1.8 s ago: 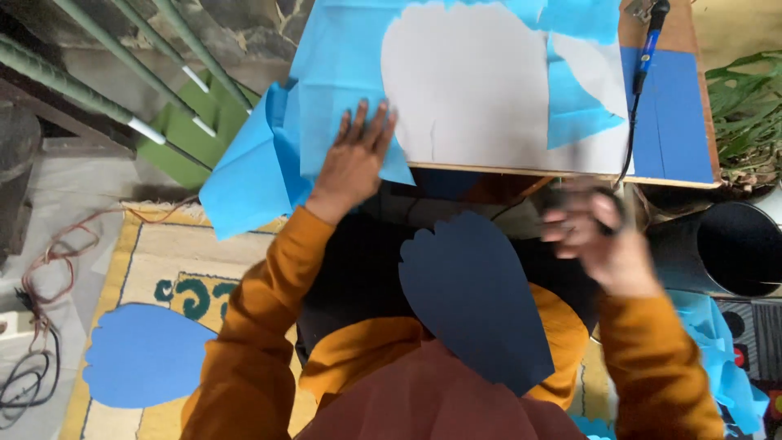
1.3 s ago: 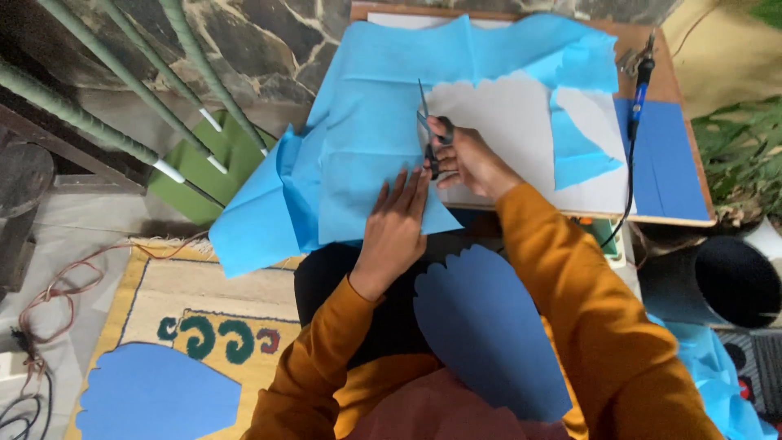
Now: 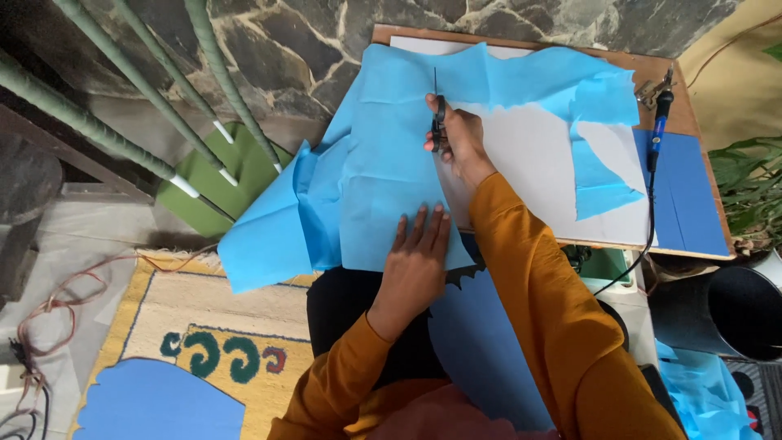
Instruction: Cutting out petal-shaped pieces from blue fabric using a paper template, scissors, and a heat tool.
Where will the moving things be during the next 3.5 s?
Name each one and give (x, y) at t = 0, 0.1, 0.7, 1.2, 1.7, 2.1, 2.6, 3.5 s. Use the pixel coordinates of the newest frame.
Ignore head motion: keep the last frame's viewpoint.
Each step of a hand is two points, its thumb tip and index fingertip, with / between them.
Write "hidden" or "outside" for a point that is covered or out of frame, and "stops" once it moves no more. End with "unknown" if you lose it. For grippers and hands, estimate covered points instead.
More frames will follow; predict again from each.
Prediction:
black scissors: (437, 117) (435, 119) (435, 109) (430, 95) (431, 84) (435, 78) (439, 71) (708, 170)
left hand: (437, 257)/(450, 215) (436, 256)/(449, 213) (438, 257)/(450, 216) (437, 257)/(452, 220) (435, 264)/(450, 225) (430, 271)/(449, 227) (433, 272)/(453, 232) (432, 255)/(450, 215)
right hand: (424, 94)/(434, 123) (422, 99)/(432, 124) (421, 91)/(432, 112) (418, 84)/(427, 105) (417, 66)/(426, 89) (420, 64)/(425, 84) (426, 59)/(437, 77) (675, 189)/(683, 181)

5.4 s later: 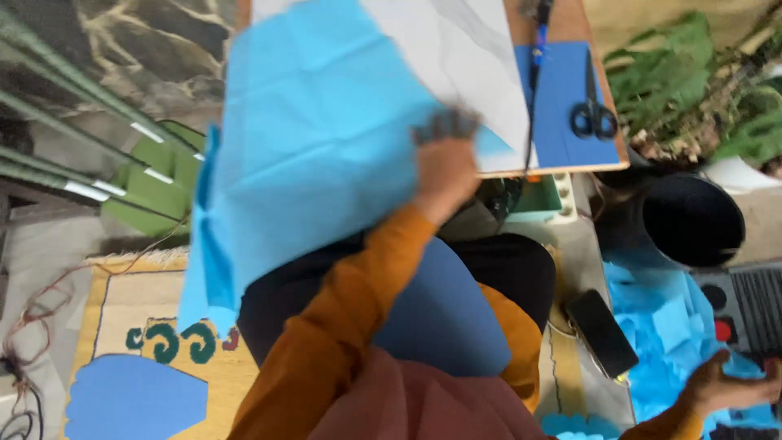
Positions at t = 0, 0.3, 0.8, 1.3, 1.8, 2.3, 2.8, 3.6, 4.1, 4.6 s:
large light blue fabric sheet: (318, 147) (318, 151) (300, 139) (271, 117) (330, 113) (355, 116) (367, 102) (363, 111) (361, 106) (363, 125)
left hand: (470, 156)/(479, 118) (490, 190)/(488, 143) (283, 263)/(290, 245) (249, 220)/(257, 210) (189, 258)/(190, 250) (352, 83)/(342, 55) (366, 71)/(349, 39) (340, 32)/(326, 4) (315, 53)/(308, 29) (329, 106)/(325, 66)
right hand: (731, 348)/(772, 362) (481, 173)/(487, 125) (346, 103)/(345, 70) (355, 89)/(362, 59) (418, 101)/(429, 75) (424, 108)/(434, 78) (427, 91)/(438, 62) (428, 105)/(437, 76) (434, 105)/(441, 74) (431, 125)/(439, 87)

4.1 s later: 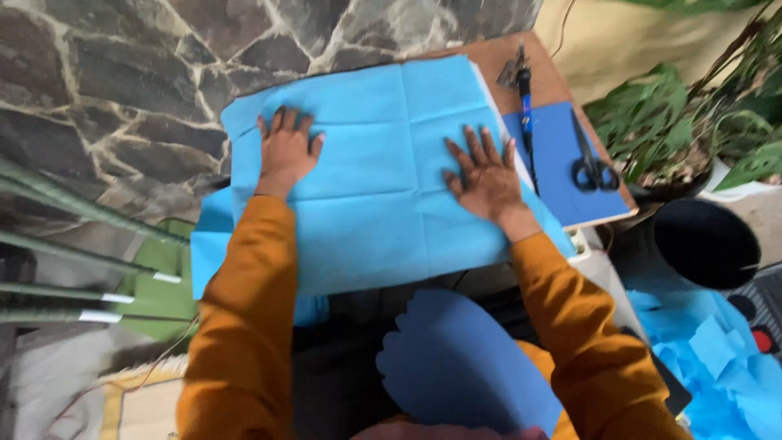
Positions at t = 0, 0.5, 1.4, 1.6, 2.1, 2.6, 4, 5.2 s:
blue petal-shaped paper template: (464, 364) (464, 364) (458, 380) (462, 389) (383, 216) (404, 175) (418, 183) (421, 180)
large light blue fabric sheet: (373, 183) (382, 202) (372, 186) (372, 181) (263, 194) (337, 185) (339, 178) (339, 178)
left hand: (322, 141)/(311, 120) (346, 193)/(338, 157) (380, 221)/(372, 182) (377, 218)/(371, 180) (364, 226)/(362, 203) (372, 233)/(363, 198) (389, 243)/(376, 196) (385, 236)/(376, 190)
right hand: (447, 176)/(448, 145) (455, 201)/(460, 168) (487, 348)/(493, 316) (494, 363)/(506, 370) (462, 206)/(486, 225) (451, 180)/(461, 146) (460, 206)/(455, 173) (459, 204)/(455, 171)

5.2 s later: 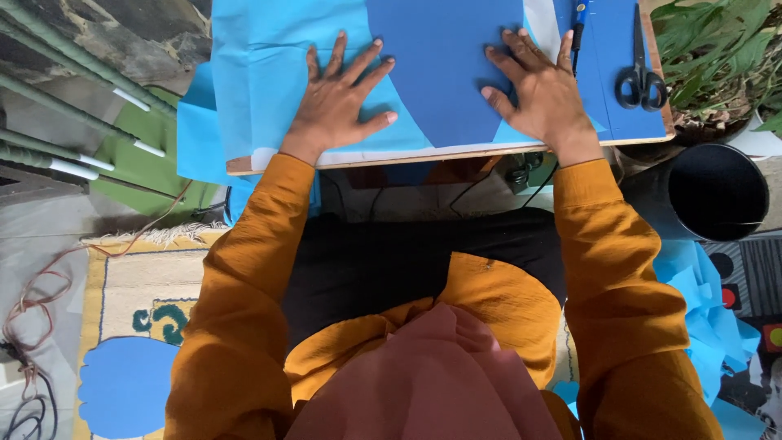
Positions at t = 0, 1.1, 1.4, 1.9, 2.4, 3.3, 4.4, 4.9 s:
left hand: (394, 116)/(391, 61) (396, 116)/(392, 58) (395, 116)/(391, 57) (405, 107)/(392, 67) (407, 102)/(400, 57) (407, 103)/(395, 58) (413, 89)/(395, 62) (489, 70)/(487, 20)

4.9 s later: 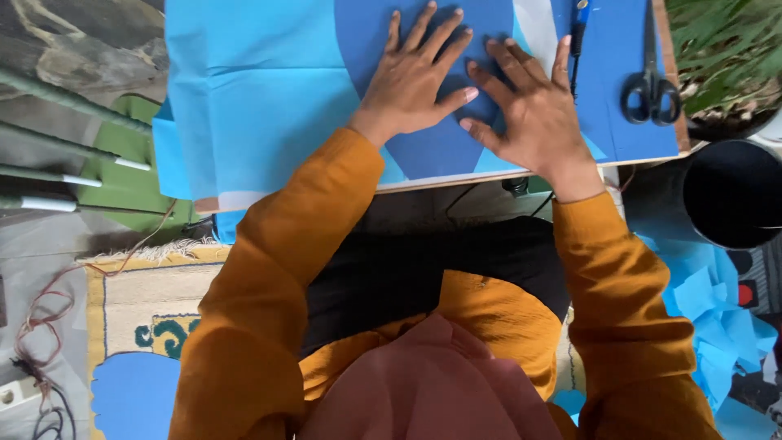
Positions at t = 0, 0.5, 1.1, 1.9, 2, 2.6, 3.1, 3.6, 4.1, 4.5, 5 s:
blue petal-shaped paper template: (425, 71) (423, 44) (422, 58) stops
blue and black soldering iron: (582, 7) (582, 7) outside outside (732, 118) (574, 58) (569, 54) (562, 70) (556, 90) (547, 115) (542, 148)
left hand: (475, 91)/(471, 31) (479, 89)/(472, 18) (476, 96)/(469, 25) (479, 98)/(472, 28) (478, 98)/(471, 27) (475, 112)/(475, 41) stops
right hand: (462, 121)/(470, 66) (460, 103)/(467, 43) (652, 14)/outside (776, 119)/outside (711, 115)/(759, 74) (543, 53)/(555, 36) (537, 52)/(549, 37) (528, 67)/(543, 52) (521, 88)/(539, 72) (509, 113)/(527, 101) (507, 145)/(524, 133)

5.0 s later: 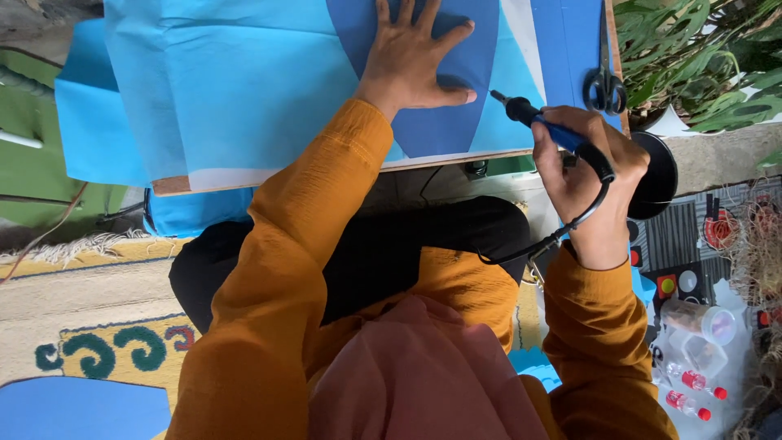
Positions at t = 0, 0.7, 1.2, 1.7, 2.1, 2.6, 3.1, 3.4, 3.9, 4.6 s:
blue and black soldering iron: (552, 130) (545, 161) (538, 183) (534, 197) (553, 211) (541, 197) (543, 182) (545, 161) (548, 119) (554, 74)
right hand: (538, 124)/(553, 114) (532, 159)/(544, 146) (525, 180)/(536, 167) (521, 194)/(532, 184) (536, 201)/(550, 193) (530, 190)/(538, 181) (530, 178)/(539, 165) (530, 159)/(543, 142) (535, 113)/(548, 103) (536, 67)/(548, 60)

